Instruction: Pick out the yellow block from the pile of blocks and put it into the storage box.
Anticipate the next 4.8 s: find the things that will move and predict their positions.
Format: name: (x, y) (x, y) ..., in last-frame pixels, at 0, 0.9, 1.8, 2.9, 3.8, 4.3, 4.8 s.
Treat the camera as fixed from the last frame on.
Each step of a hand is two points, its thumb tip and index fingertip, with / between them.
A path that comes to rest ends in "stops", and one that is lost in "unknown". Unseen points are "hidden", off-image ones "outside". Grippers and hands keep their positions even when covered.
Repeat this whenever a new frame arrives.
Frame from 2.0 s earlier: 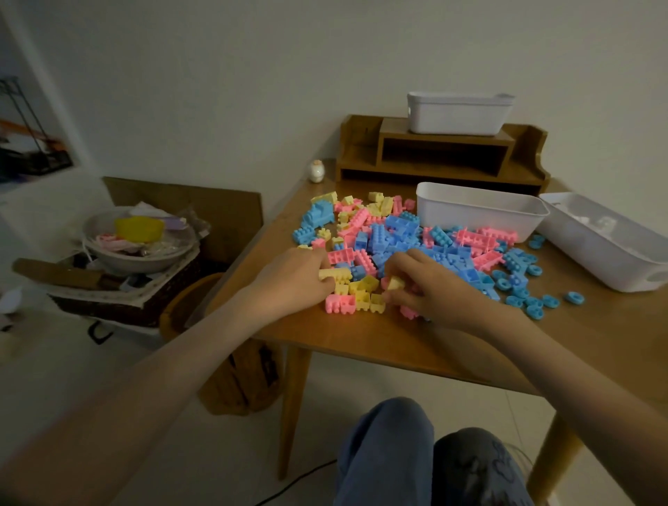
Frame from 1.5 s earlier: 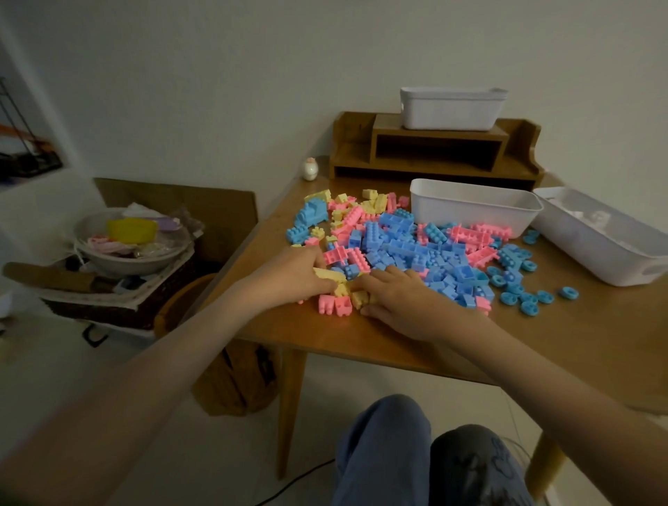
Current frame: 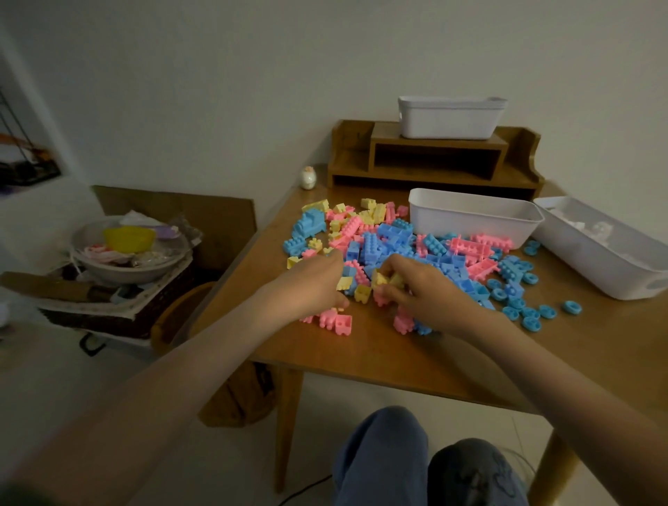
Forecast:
handful of yellow blocks: (344, 283) (356, 284) (354, 274) (388, 212) hidden hidden hidden
handful of yellow blocks: (386, 282) (384, 285) (379, 268) (433, 235) (467, 209) hidden hidden
left hand: (352, 300)/(342, 267) (358, 303)/(356, 279) (367, 286)/(363, 270) (398, 214)/(391, 211) (455, 188)/(445, 185) (356, 251)/(360, 231) (311, 266)/(316, 247)
right hand: (375, 282)/(378, 273) (373, 291)/(374, 278) (369, 268)/(370, 265) (439, 219)/(413, 227) (468, 190)/(473, 179) (376, 274)/(369, 260) (363, 284)/(352, 277)

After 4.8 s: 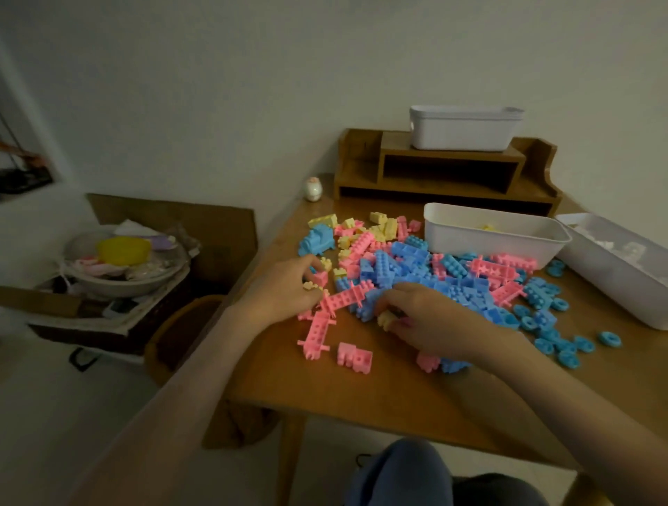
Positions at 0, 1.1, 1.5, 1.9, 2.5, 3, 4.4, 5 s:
small yellow blocks: (312, 284) (320, 289) (311, 267) (313, 262) (423, 196) hidden hidden hidden
small yellow blocks: (387, 320) (329, 261) (329, 262) (332, 259) (472, 216) hidden hidden hidden
yellow building block: hidden hidden hidden hidden hidden hidden (374, 239) (427, 210)
left hand: (322, 290)/(327, 269) (328, 292)/(329, 285) (311, 256)/(315, 269) (315, 257)/(315, 261) (428, 192)/(427, 196) (495, 217)/(491, 206) (351, 232)/(353, 233) (349, 239)/(374, 230)
right hand: (382, 314)/(369, 305) (333, 267)/(329, 268) (332, 243)/(336, 242) (329, 251)/(334, 244) (470, 206)/(479, 207) (499, 214)/(493, 218) (380, 240)/(366, 236) (430, 217)/(419, 197)

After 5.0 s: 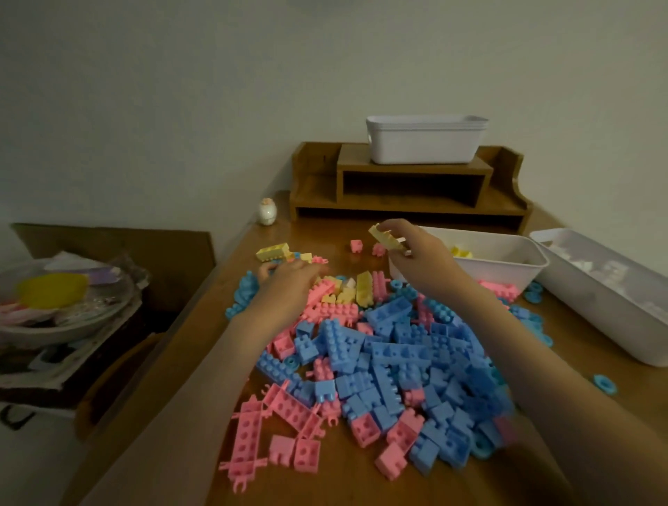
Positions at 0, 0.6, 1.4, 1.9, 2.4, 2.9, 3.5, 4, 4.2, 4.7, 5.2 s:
small white block: hidden hidden (362, 268) (559, 254) hidden hidden hidden hidden hidden hidden hidden
handful of yellow blocks: hidden hidden hidden hidden hidden (359, 283) (341, 294) (353, 296) (349, 295) (355, 297) (366, 261)
small yellow blocks: hidden hidden hidden hidden hidden (336, 294) (319, 285) (323, 286) (326, 294) (321, 301) (323, 292)
left hand: (301, 274)/(330, 260) (325, 274)/(337, 273) (340, 270)/(352, 266) (465, 293)/(476, 291) (365, 263)/(369, 264) (334, 305)/(323, 292) (325, 298)/(334, 292) (332, 294)/(323, 291) (326, 273)/(323, 282) (333, 299)/(332, 286) (330, 293)/(326, 282)
right hand: (390, 246)/(376, 222) (419, 239)/(413, 221) (369, 257)/(364, 260) (562, 253)/(561, 244) (580, 257)/(574, 236) (365, 294)/(363, 286) (364, 290)/(332, 273) (346, 303)/(342, 292) (360, 300)/(341, 270) (354, 304)/(340, 286) (360, 265)/(350, 254)

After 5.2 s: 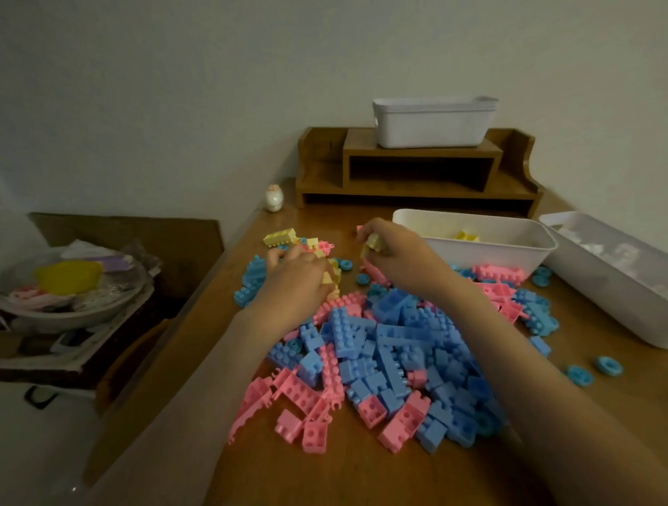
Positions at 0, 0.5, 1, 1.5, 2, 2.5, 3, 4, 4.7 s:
handful of yellow blocks: (373, 244) (465, 215) hidden hidden hidden hidden hidden hidden hidden
small yellow blocks: (330, 275) (350, 263) (443, 224) hidden hidden hidden hidden hidden hidden
handful of yellow blocks: hidden hidden hidden (335, 270) (326, 272) (328, 279) (327, 266) (356, 247) hidden
left hand: (337, 276)/(332, 266) (354, 257)/(354, 249) (442, 221)/(447, 214) (325, 249)/(334, 225) (301, 266)/(294, 255) (285, 268)/(289, 261) (296, 253)/(291, 248) (324, 251)/(332, 237) (316, 278)/(315, 248)
right hand: (366, 249)/(356, 237) (456, 217)/(449, 205) (467, 218)/(469, 215) (399, 237)/(396, 217) (325, 288)/(312, 251) (328, 278)/(317, 264) (329, 266)/(318, 254) (349, 234)/(349, 247) (405, 217)/(415, 207)

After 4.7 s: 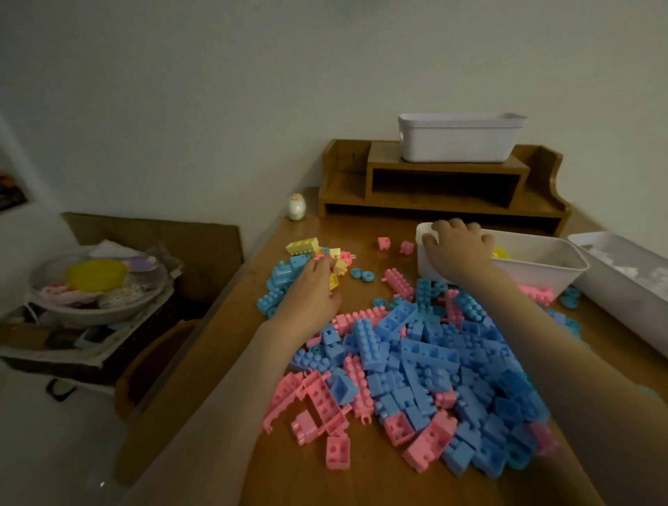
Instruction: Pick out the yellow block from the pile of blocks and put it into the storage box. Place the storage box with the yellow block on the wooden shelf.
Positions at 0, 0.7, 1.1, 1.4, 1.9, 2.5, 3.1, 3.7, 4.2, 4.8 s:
white plastic storage box: (503, 263) (503, 263) (503, 263) (503, 263) (503, 263) (503, 263) (503, 263) (495, 234) (491, 238) (489, 231)
long yellow block: (303, 246) (306, 246) (311, 245) (306, 238) (314, 237) (377, 213) (470, 235) hidden hidden hidden
small yellow blocks: (337, 267) (337, 271) (345, 268) (339, 283) (332, 290) (426, 231) (493, 247) hidden hidden hidden
left hand: (338, 288)/(337, 258) (289, 247)/(306, 222) (320, 247)/(311, 242) (322, 248)/(311, 248) (330, 245)/(317, 246) (383, 219)/(383, 212) (482, 242)/(464, 220) (469, 229)/(466, 226) (487, 212)/(477, 209) (439, 139)/(449, 95)
right hand: (429, 231)/(438, 222) (346, 267)/(331, 249) (337, 262)/(338, 247) (335, 288)/(328, 273) (338, 294)/(315, 290) (423, 240)/(416, 219) (492, 247)/(491, 235) (505, 229)/(496, 226) (473, 221)/(479, 220) (465, 142)/(467, 105)

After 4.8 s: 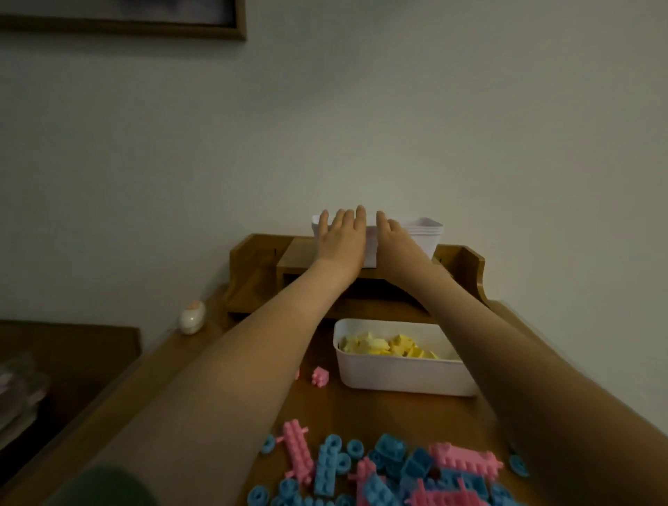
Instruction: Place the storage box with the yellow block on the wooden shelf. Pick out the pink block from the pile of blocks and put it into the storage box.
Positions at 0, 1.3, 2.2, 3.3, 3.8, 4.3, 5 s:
white plastic storage box: (376, 239) (404, 194) (192, 288) (249, 351) (248, 349) (249, 346) (236, 400)
long pink block: (220, 418) (220, 418) (220, 418) (220, 418) (220, 418) (216, 421) (199, 486)
left hand: (352, 245)/(358, 201) (360, 212)/(368, 201) (134, 304)/(150, 293) (191, 360)/(214, 330) (178, 380)/(196, 371) (200, 394)/(218, 401) (194, 476)/(196, 477)
right hand: (379, 250)/(378, 212) (402, 207)/(410, 195) (227, 298)/(212, 271) (266, 406)/(248, 396) (232, 405)/(228, 379) (259, 356)/(252, 316) (275, 407)/(247, 394)

